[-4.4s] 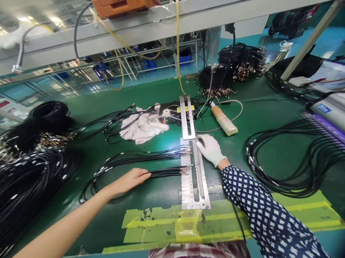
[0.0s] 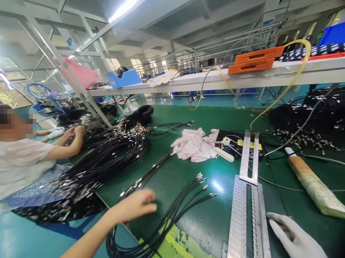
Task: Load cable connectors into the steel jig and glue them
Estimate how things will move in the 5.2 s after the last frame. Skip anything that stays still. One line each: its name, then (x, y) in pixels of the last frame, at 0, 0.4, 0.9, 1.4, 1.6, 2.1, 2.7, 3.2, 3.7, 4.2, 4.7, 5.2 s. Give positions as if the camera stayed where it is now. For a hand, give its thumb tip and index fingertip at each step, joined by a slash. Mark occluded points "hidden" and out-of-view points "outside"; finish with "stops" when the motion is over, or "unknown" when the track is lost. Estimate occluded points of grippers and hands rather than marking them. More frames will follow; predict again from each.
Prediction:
bundle of black cables with metal connectors: (143, 240) (154, 234) (155, 224) (151, 187) (151, 191) (164, 192) (174, 177) (175, 176) (180, 175) (180, 173) (176, 175) (174, 175)
left hand: (154, 205)/(154, 200) (167, 153)/(165, 150) (186, 167)/(191, 162) (188, 212)/(190, 191) (181, 208)/(189, 201) (189, 222)/(202, 223) (223, 195)/(220, 193) (227, 198)/(228, 200) (233, 193)/(236, 197) (233, 192)/(236, 196) (226, 192)/(236, 196) (230, 194)/(235, 198)

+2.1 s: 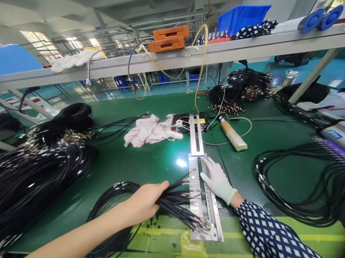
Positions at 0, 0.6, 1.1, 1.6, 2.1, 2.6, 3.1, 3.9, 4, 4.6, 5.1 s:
bundle of black cables with metal connectors: (119, 192) (130, 173) (132, 172) (137, 168) (137, 167) (133, 170) (130, 171) (129, 171) (128, 173) (130, 173) (132, 172)
left hand: (152, 204)/(165, 197) (181, 168)/(180, 167) (185, 168)/(186, 169) (188, 162)/(192, 165) (189, 162)/(192, 164) (184, 164)/(192, 163) (186, 164)/(190, 165) (188, 165)/(193, 166) (187, 166)/(192, 166) (190, 167)/(192, 170) (192, 164)/(195, 168)
right hand: (203, 171)/(203, 158) (211, 158)/(209, 153) (209, 160)/(207, 152) (209, 160)/(208, 153) (209, 160)/(207, 153) (208, 161)/(206, 155) (210, 164)/(208, 158) (211, 167)/(203, 161) (210, 170)/(202, 163) (211, 168)/(205, 162) (211, 168)/(205, 163)

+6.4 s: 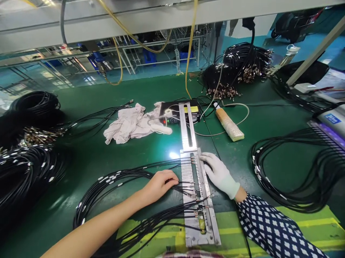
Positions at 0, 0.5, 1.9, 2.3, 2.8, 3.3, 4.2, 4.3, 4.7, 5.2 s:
bundle of black cables with metal connectors: (111, 179) (114, 178) (109, 181) (111, 180) (116, 177) (119, 175) (119, 175) (117, 177) (114, 179) (118, 176)
left hand: (177, 181)/(177, 185) (181, 168)/(185, 167) (178, 173)/(185, 168) (180, 176)/(186, 175) (179, 170)/(184, 170) (177, 170)/(185, 169) (177, 172)/(185, 169) (177, 173)/(184, 170) (173, 192)/(170, 195) (180, 175)/(185, 173)
right hand: (206, 164)/(199, 159) (206, 163)/(199, 159) (206, 165)/(199, 160) (206, 167)/(200, 160) (206, 166)/(199, 160) (206, 166)/(199, 160) (205, 165)/(199, 162) (205, 165)/(199, 162) (206, 171)/(200, 167) (206, 169)/(200, 167)

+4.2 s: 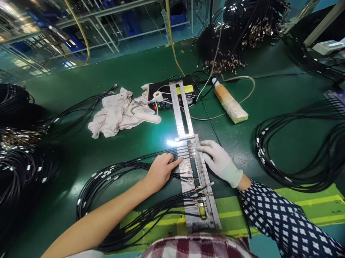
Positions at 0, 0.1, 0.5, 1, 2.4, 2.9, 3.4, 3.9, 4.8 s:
bundle of black cables with metal connectors: (108, 173) (106, 175) (103, 178) (107, 175) (107, 176) (107, 176) (110, 174) (110, 174) (106, 177)
left hand: (174, 163)/(182, 158) (174, 164)/(182, 159) (170, 183)/(168, 186) (177, 166)/(183, 163) (178, 167)/(182, 167) (181, 167)/(186, 165) (180, 168)/(185, 166) (178, 169)/(185, 165) (178, 171)/(181, 171)
right hand: (204, 153)/(197, 150) (204, 153)/(197, 150) (205, 159)/(199, 156) (205, 158)/(199, 155) (206, 162)/(200, 157) stops

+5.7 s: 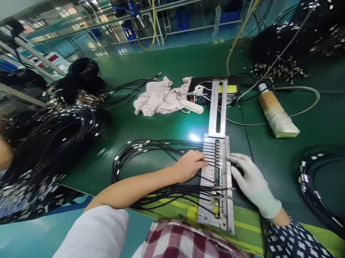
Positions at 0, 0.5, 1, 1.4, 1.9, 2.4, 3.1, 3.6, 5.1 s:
bundle of black cables with metal connectors: (137, 148) (140, 148) (142, 148) (145, 148) (148, 148) (152, 147) (145, 148) (136, 148) (144, 136)
left hand: (202, 164)/(207, 165) (199, 171)/(207, 166) (199, 172)/(209, 167) (198, 172)/(205, 172) (200, 167)/(206, 168) (200, 166)/(208, 167) (193, 175)/(203, 170) (174, 190)/(168, 186) (196, 170)/(207, 172)
right hand: (232, 165)/(227, 160) (233, 169)/(226, 162) (234, 167)/(227, 162) (234, 167)/(226, 162) (234, 167)/(226, 162) (234, 167)/(226, 162) (234, 166)/(227, 162) (233, 168)/(227, 163) (237, 172)/(230, 164)

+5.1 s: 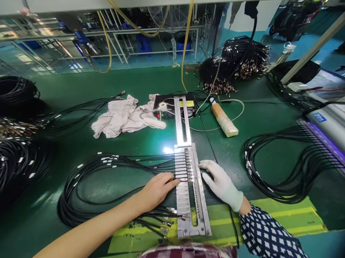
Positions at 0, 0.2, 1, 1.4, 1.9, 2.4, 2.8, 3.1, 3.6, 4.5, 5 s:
bundle of black cables with metal connectors: (105, 162) (105, 162) (111, 160) (111, 160) (106, 164) (107, 164) (106, 164) (108, 164) (114, 162) (110, 165) (108, 165)
left hand: (169, 183)/(179, 182) (169, 185)/(179, 182) (169, 185)/(179, 182) (170, 186)/(179, 182) (162, 201)/(167, 194) (153, 207)/(154, 209) (157, 205)/(158, 207) (172, 190)/(180, 187) (176, 189)/(184, 185) (169, 204)/(172, 200) (171, 210)/(175, 209)
right hand: (204, 173)/(198, 168) (205, 183)/(196, 177) (206, 184)/(194, 177) (206, 184)/(194, 177) (204, 184)/(193, 177) stops

